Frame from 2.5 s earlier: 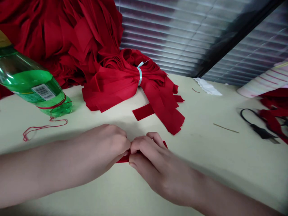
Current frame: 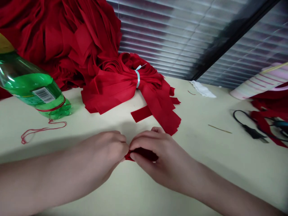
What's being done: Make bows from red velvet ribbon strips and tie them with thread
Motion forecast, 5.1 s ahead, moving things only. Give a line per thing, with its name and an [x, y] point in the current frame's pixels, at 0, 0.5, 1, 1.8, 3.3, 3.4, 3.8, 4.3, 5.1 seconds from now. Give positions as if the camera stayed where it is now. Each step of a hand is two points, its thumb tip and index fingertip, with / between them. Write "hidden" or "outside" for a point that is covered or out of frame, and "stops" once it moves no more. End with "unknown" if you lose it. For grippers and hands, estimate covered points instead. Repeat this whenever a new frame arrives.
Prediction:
red velvet ribbon strip: [129, 155] [129, 156] [129, 159] [128, 159] [144, 178] [142, 179] [133, 173] [129, 158] outside
left hand: [121, 154]/[123, 163] [120, 152]/[123, 162] [112, 153]/[118, 164] [122, 154]/[125, 169] unknown
right hand: [134, 151]/[132, 159] [131, 150]/[131, 161] [127, 161]/[135, 167] [129, 159]/[130, 166] [145, 175]/[137, 176] [142, 179]/[137, 178] [135, 165]/[132, 164] [137, 153]/[140, 162] [101, 133]/[94, 125]

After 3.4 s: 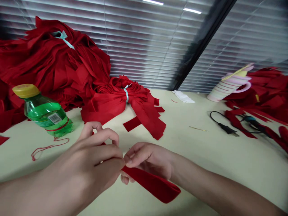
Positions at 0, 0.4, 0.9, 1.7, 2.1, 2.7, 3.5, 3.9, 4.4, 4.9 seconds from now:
red velvet ribbon strip: [127, 170] [122, 167] [120, 159] [21, 190] [44, 181] [68, 172] [84, 180] [80, 180] [74, 187] [76, 186]
thin red thread: [49, 147] [49, 147] [49, 147] [49, 147] [37, 151] [78, 154] [96, 163] [103, 163] [78, 147] [82, 152]
left hand: [114, 166]/[110, 184] [118, 162]/[113, 177] [115, 153]/[113, 164] [29, 171]/[40, 177] unknown
right hand: [127, 169]/[126, 172] [123, 161]/[122, 162] [126, 154]/[129, 162] [99, 142]/[93, 137] [46, 152]/[50, 153] [99, 145]/[102, 150] [114, 163]/[119, 171] [131, 160]/[124, 161] [85, 171]/[77, 188] [85, 158]/[94, 157]

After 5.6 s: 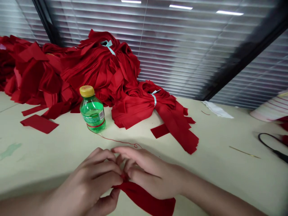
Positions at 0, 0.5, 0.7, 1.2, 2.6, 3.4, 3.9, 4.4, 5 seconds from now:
red velvet ribbon strip: [124, 185] [125, 184] [123, 182] [117, 177] [91, 143] [112, 140] [110, 144] [113, 168] [119, 169]
thin red thread: [132, 145] [128, 145] [127, 153] [121, 145] [120, 155] [129, 156] [124, 148] [130, 163] [122, 150]
left hand: [117, 178]/[128, 186] [117, 179]/[127, 186] [115, 178]/[123, 184] [109, 173]/[119, 181] [88, 142]/[90, 147] [107, 142]/[108, 147] [110, 146]/[107, 144] [111, 172]/[118, 172] [112, 167]/[120, 172]
right hand: [132, 171]/[113, 160] [132, 171]/[126, 176] [130, 157]/[129, 164] [124, 165]/[122, 172] [143, 163]/[138, 162] [113, 169]/[126, 192] [122, 158]/[139, 173] [131, 159]/[134, 167] [124, 154]/[135, 165]

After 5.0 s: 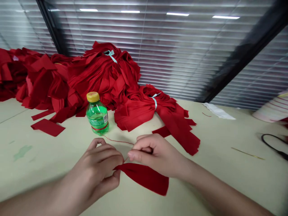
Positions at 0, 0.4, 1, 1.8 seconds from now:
red velvet ribbon strip: [123, 167] [119, 167] [98, 146] [120, 157]
thin red thread: [126, 147] [130, 144] [112, 163] [118, 144]
left hand: [117, 166]/[124, 170] [112, 164]/[113, 173] [94, 151]/[96, 153] [115, 159]/[120, 158]
right hand: [128, 153]/[138, 164] [137, 165]/[139, 177] [126, 174]/[127, 185] [116, 201]/[130, 210]

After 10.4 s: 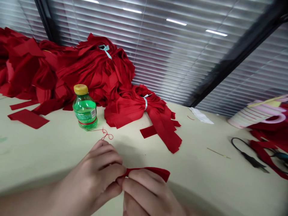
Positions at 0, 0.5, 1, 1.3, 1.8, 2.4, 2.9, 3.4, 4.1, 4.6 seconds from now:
red velvet ribbon strip: [127, 172] [124, 151] [125, 157] [124, 153] [124, 152] [130, 166] [132, 173] [127, 155] [129, 164] [127, 165]
left hand: [123, 174]/[124, 181] [120, 152]/[121, 157] [116, 161]/[120, 165] [121, 155]/[120, 158] [120, 152]/[118, 160] [128, 167]/[129, 170] [121, 168]/[128, 179] [124, 156]/[127, 158] [131, 162]/[132, 169] [131, 165]/[127, 170]
right hand: [133, 193]/[130, 203] [134, 187]/[131, 201] [124, 165]/[120, 164] [127, 167]/[124, 176] [130, 160]/[129, 169] [132, 171]/[138, 181] [139, 171]/[138, 181] [134, 191]/[131, 200] [128, 165]/[129, 166] [125, 167]/[128, 172]

